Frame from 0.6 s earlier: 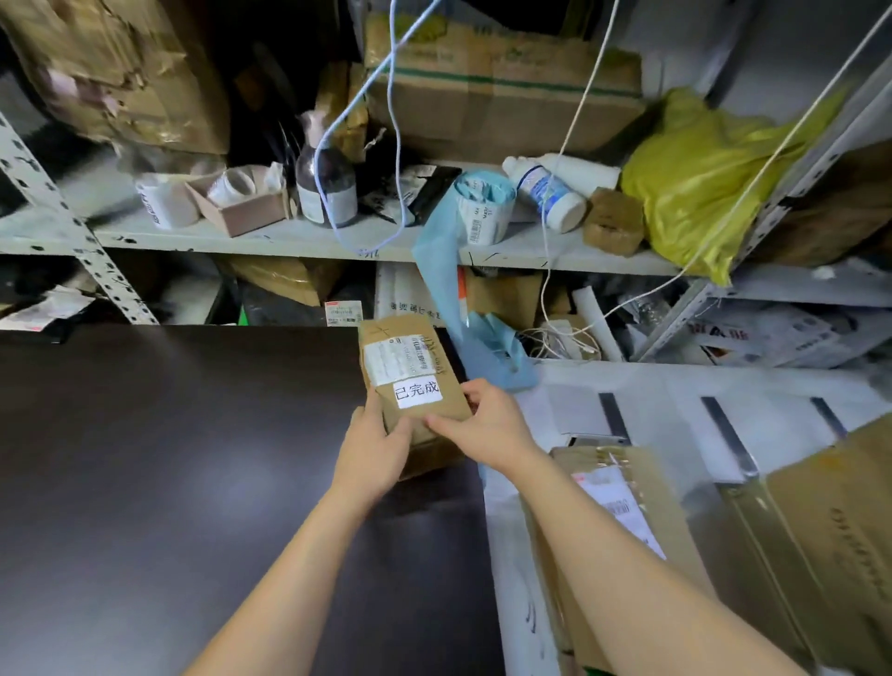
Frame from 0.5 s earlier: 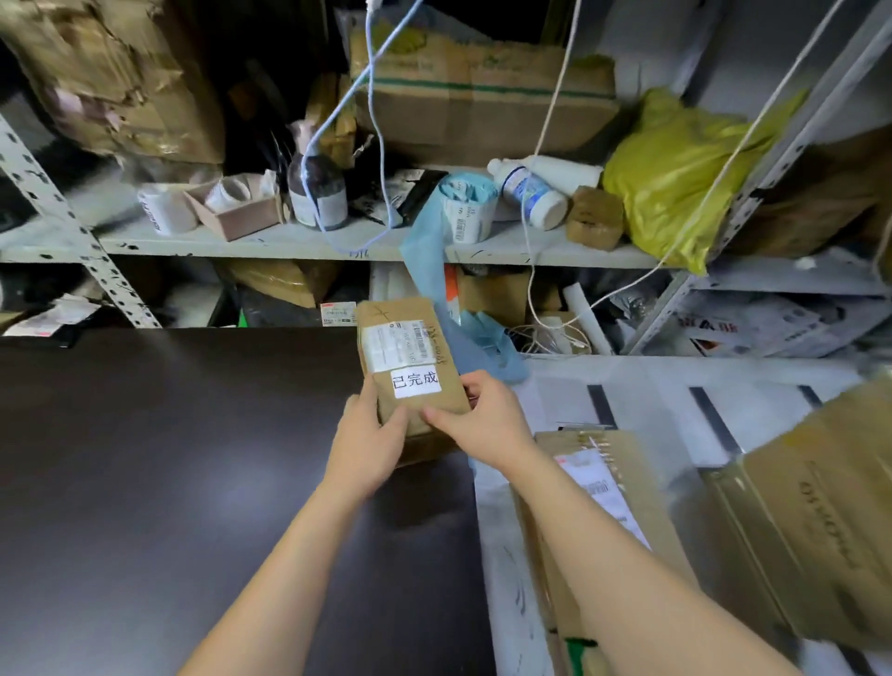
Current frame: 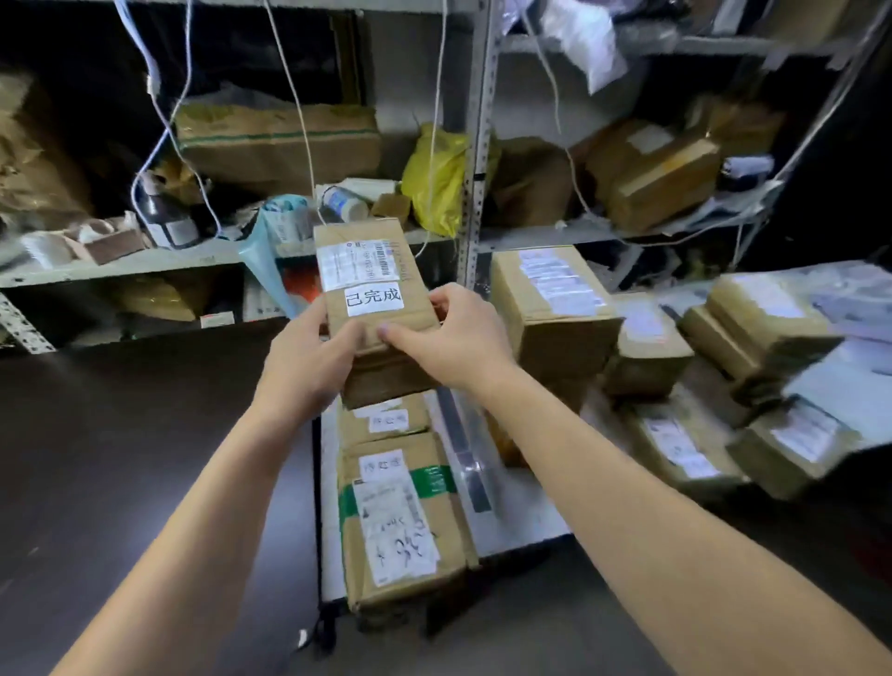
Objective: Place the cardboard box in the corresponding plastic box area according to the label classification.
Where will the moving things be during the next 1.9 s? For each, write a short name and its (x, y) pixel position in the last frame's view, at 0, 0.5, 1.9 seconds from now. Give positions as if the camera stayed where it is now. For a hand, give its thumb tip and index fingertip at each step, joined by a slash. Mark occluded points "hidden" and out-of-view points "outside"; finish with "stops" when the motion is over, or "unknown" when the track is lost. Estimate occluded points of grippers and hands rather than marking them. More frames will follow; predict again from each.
small cardboard box with white labels: (374, 304) (741, 250) (740, 427)
left hand: (361, 323)/(368, 298) (728, 252)/(698, 250) (745, 453)/(711, 425)
right hand: (376, 327)/(413, 308) (762, 274)/(781, 262) (756, 447)/(759, 435)

